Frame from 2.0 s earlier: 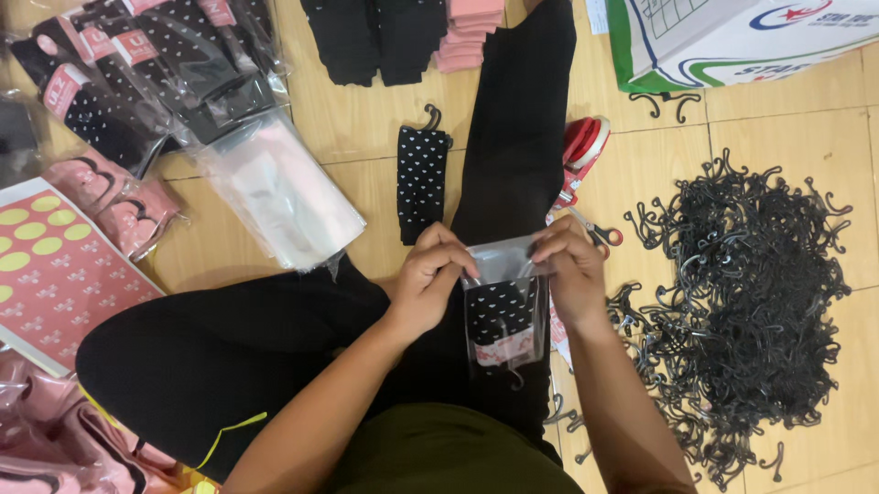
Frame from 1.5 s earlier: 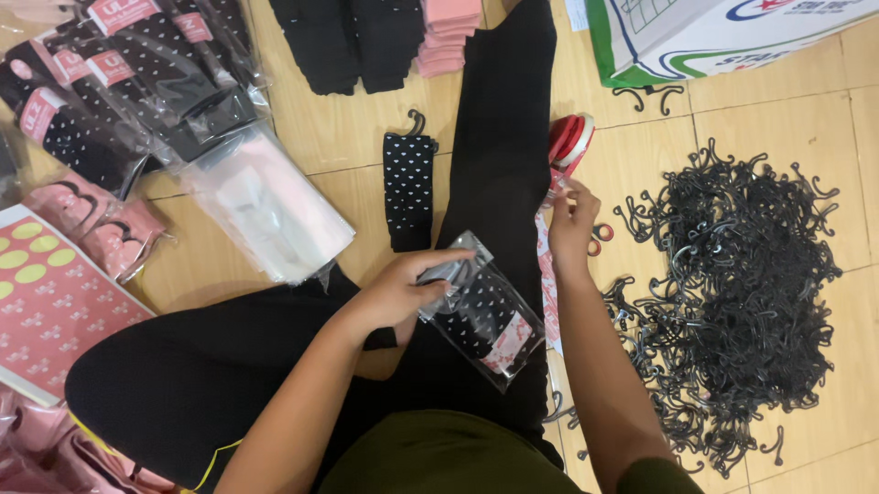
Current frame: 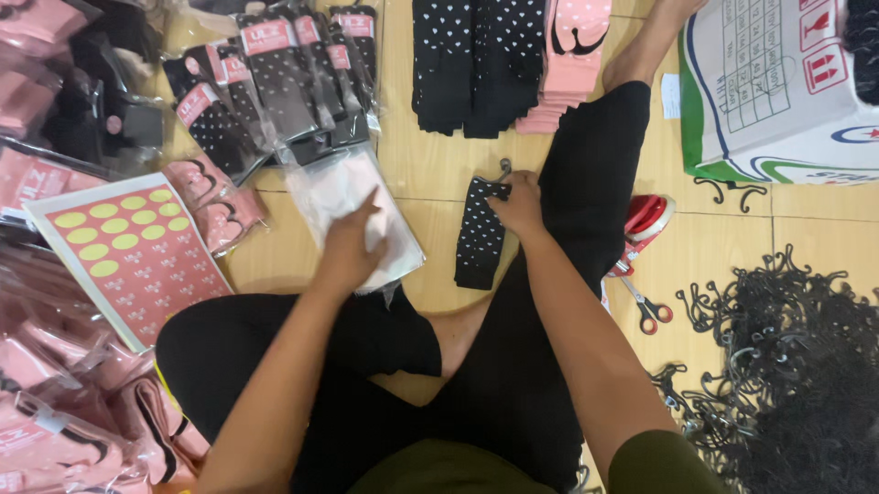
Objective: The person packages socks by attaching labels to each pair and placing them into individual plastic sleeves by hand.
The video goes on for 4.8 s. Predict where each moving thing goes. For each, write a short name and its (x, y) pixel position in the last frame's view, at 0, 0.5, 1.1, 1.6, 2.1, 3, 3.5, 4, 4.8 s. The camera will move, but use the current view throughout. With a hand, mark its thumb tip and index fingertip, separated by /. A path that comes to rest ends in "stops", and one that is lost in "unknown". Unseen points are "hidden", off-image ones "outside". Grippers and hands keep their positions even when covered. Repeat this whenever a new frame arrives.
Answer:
black dotted sock pair with hook: (482, 231) (541, 311) (550, 341) (545, 355) (554, 348) (574, 347) (550, 343) (578, 347) (635, 333)
pink and white paper label: hidden hidden (603, 348) (556, 311) (538, 321) (556, 320) (547, 326) (566, 341) (642, 308)
left hand: (383, 242)/(376, 191) (541, 296)/(531, 275) (555, 323)/(542, 292) (547, 339)/(541, 299) (553, 323)/(533, 300) (503, 313)/(496, 305) (545, 324)/(545, 301) (555, 353)/(566, 358) (436, 245)/(435, 222)
right hand: (489, 200)/(504, 183) (526, 347)/(545, 299) (613, 344)/(627, 341) (596, 331)/(600, 314) (577, 322)/(608, 299) (583, 328)/(610, 314) (626, 288)/(628, 285) (611, 271)/(609, 274) (663, 326)/(644, 309)

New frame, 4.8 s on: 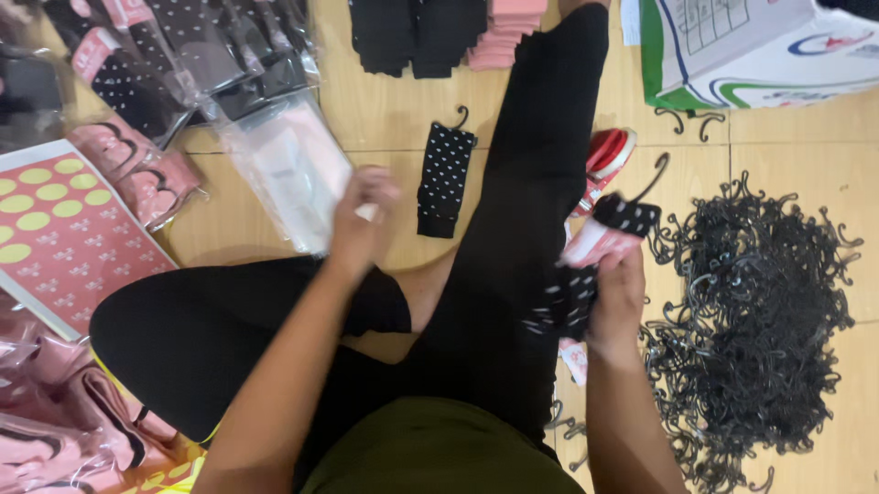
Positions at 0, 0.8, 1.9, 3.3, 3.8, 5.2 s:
black dotted sock pair with hook: (591, 268) (523, 287) (458, 258) (492, 258) (511, 301) (502, 291)
pink and white paper label: (599, 244) (517, 271) (437, 209) (499, 268) (504, 344) (531, 324)
clear plastic sleeve: hidden (365, 191) (448, 202) (493, 254) (515, 278) (502, 288)
left hand: (388, 197)/(385, 172) (355, 190)/(334, 183) (440, 225)/(435, 212) (413, 225)/(452, 249) (479, 237)/(504, 231) (470, 267)/(494, 227)
right hand: (619, 259)/(602, 245) (537, 275)/(554, 220) (495, 280)/(506, 238) (545, 338)/(533, 355) (559, 241)/(547, 238) (571, 217)/(560, 212)

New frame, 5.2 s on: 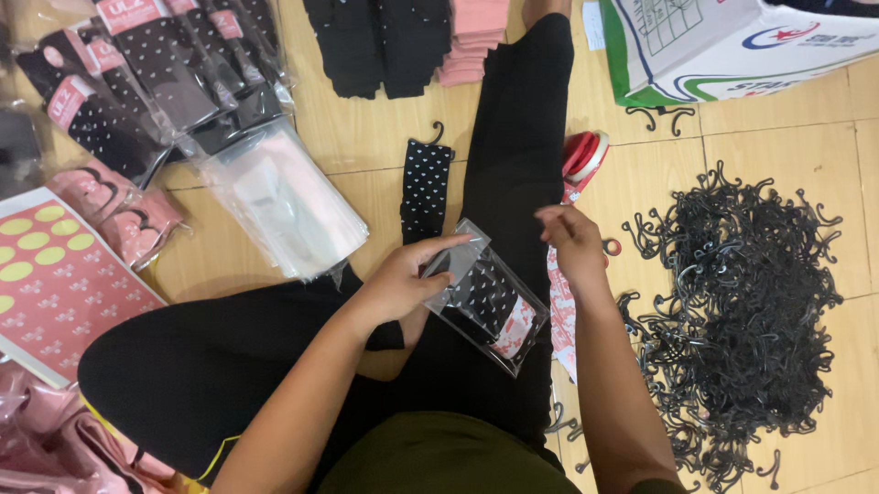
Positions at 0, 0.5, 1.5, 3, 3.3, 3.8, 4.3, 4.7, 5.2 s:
black dotted sock pair with hook: (483, 299) (252, 142) (168, 92) stops
black dotted sock pair with hook: (424, 189) (418, 195) (502, 296) (502, 301) (506, 296) (527, 291) (513, 292) (547, 290) (479, 272)
pink and white paper label: (515, 329) (395, 239) (141, 49) stops
pink and white paper label: hidden hidden hidden (485, 278) (482, 281) (504, 264) (501, 277) (512, 284) (487, 278)
clear plastic sleeve: (483, 296) (252, 139) (168, 92) stops
left hand: (451, 278)/(470, 236) (231, 219)/(221, 118) (504, 256)/(496, 239) (493, 290)/(479, 274) (486, 280)/(462, 264) (446, 262)/(425, 245) (503, 276)/(498, 256) (496, 294)/(508, 296) (478, 291)/(494, 293)
right hand: (549, 217)/(539, 213) (442, 182)/(443, 162) (504, 344)/(503, 298) (517, 284)/(544, 244) (507, 280)/(522, 268) (536, 272)/(545, 257) (529, 266)/(533, 254) (575, 204)/(575, 207) (523, 260)/(507, 218)

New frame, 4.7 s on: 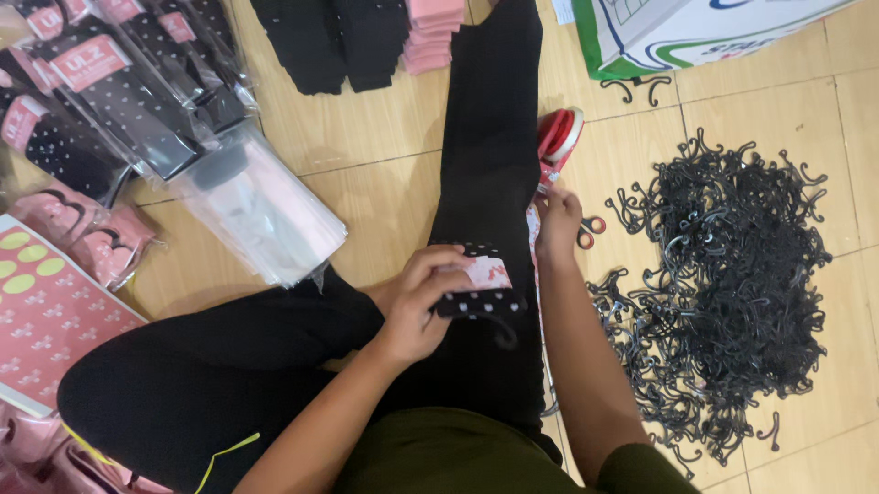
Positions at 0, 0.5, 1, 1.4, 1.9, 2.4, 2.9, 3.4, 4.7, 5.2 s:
black dotted sock pair with hook: (477, 279) (431, 264) (116, 197) (327, 194) (361, 244) (371, 319) (348, 273) (372, 250) (435, 224) (444, 297)
pink and white paper label: (478, 273) (435, 272) (84, 165) (314, 178) (339, 227) (342, 312) (332, 254) (332, 222) (442, 204) (445, 354)
clear plastic sleeve: hidden hidden hidden hidden (264, 215) (280, 202) (367, 185) (348, 176) (455, 216) (451, 277)
left hand: (462, 284)/(475, 286) (446, 283)/(462, 284) (149, 174)/(87, 142) (284, 189)/(258, 174) (234, 247)/(224, 251) (250, 191)/(233, 200) (378, 223)/(351, 190) (383, 238)/(376, 220) (427, 296)/(417, 267) (461, 275)/(459, 256)
right hand: (551, 187)/(551, 190) (491, 248)/(471, 206) (399, 256)/(389, 224) (384, 199)/(379, 177) (420, 217)/(423, 162) (432, 282)/(424, 232) (409, 242)/(433, 182) (440, 254)/(443, 221) (537, 98)/(521, 104) (494, 245)/(503, 226)

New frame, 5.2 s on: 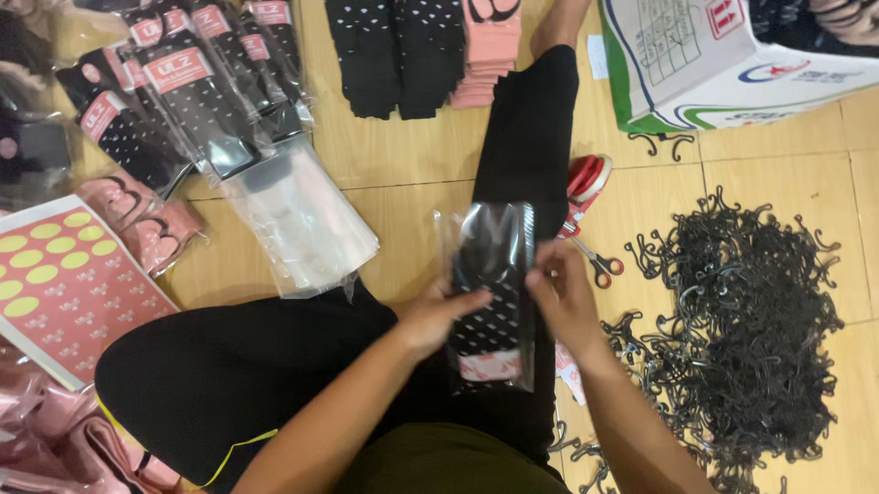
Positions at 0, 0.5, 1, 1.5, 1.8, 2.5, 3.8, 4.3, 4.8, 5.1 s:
black dotted sock pair with hook: (489, 313) (504, 326) (489, 332) (489, 306) (469, 307) (115, 147) (132, 160) stops
stack of black dotted socks: (364, 55) (364, 55) (364, 55) (364, 55) (364, 55) (364, 55) (400, 198) (413, 208) (413, 199) (413, 199)
black dotted sock pair with hook: hidden hidden hidden hidden hidden hidden hidden (417, 200) (481, 287) (502, 318)
pink and white paper label: (490, 365) (514, 360) (517, 357) (519, 328) (483, 329) (86, 117) (91, 126) (91, 126) (91, 126) hidden
clear plastic sleeve: (488, 296) (507, 318) (489, 325) (488, 301) (468, 301) (114, 145) (132, 160) stops
left hand: (495, 296)/(492, 279) (462, 272)/(481, 286) (464, 285)/(493, 258) (462, 271)/(481, 233) (441, 274)/(459, 227) (186, 170)/(170, 129) (403, 208)/(354, 172) (430, 227)/(384, 178) (486, 278)/(478, 252) (513, 285)/(502, 276)
right hand: (531, 271)/(539, 255) (536, 267)/(527, 276) (579, 225)/(590, 214) (559, 236)/(556, 236) (456, 268)/(472, 209) (392, 181)/(390, 172) (432, 264)/(434, 254) (427, 152)/(435, 126) (485, 313)/(526, 248) (531, 377)/(523, 353)

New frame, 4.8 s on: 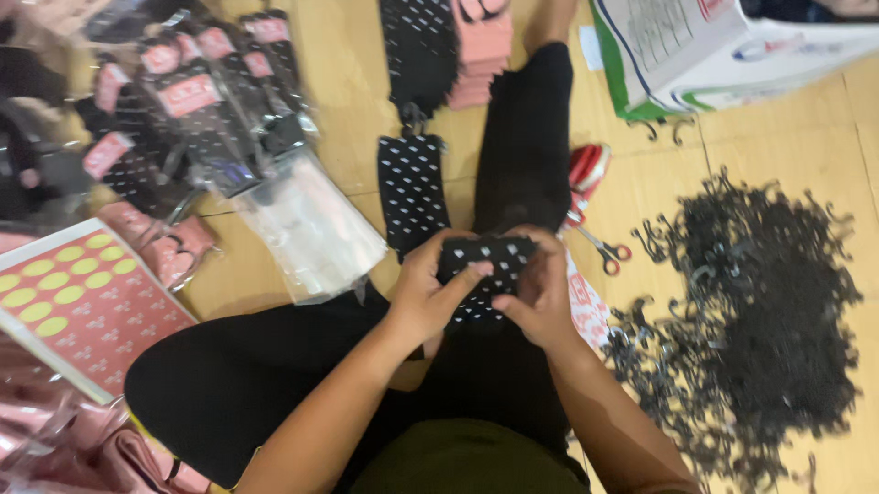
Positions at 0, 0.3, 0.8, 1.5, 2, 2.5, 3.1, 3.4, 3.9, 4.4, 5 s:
black dotted sock pair with hook: (483, 279) (510, 311) (503, 312) (512, 313) (511, 320) (522, 310) (537, 305) (545, 304) (525, 303) (537, 313) (591, 302)
pink and white paper label: hidden hidden (572, 288) (605, 275) (497, 297) (504, 292) (519, 284) (546, 292) (523, 293) (537, 307) (573, 304)
left hand: (487, 270)/(478, 244) (518, 277)/(506, 269) (508, 309)/(495, 273) (512, 301)/(501, 273) (513, 300)/(499, 280) (513, 288)/(496, 272) (496, 291)/(487, 264) (529, 294)/(523, 269) (519, 293)/(515, 274) (533, 326)/(545, 319) (477, 304)/(464, 261)
right hand: (489, 304)/(526, 237) (542, 368)/(533, 345) (568, 309)/(587, 294) (624, 298)/(622, 297) (522, 296)/(535, 272) (532, 292)/(543, 279) (548, 287)/(554, 282) (556, 295)/(570, 276) (569, 209)/(568, 207) (574, 223)/(567, 223) (608, 301)/(601, 280)

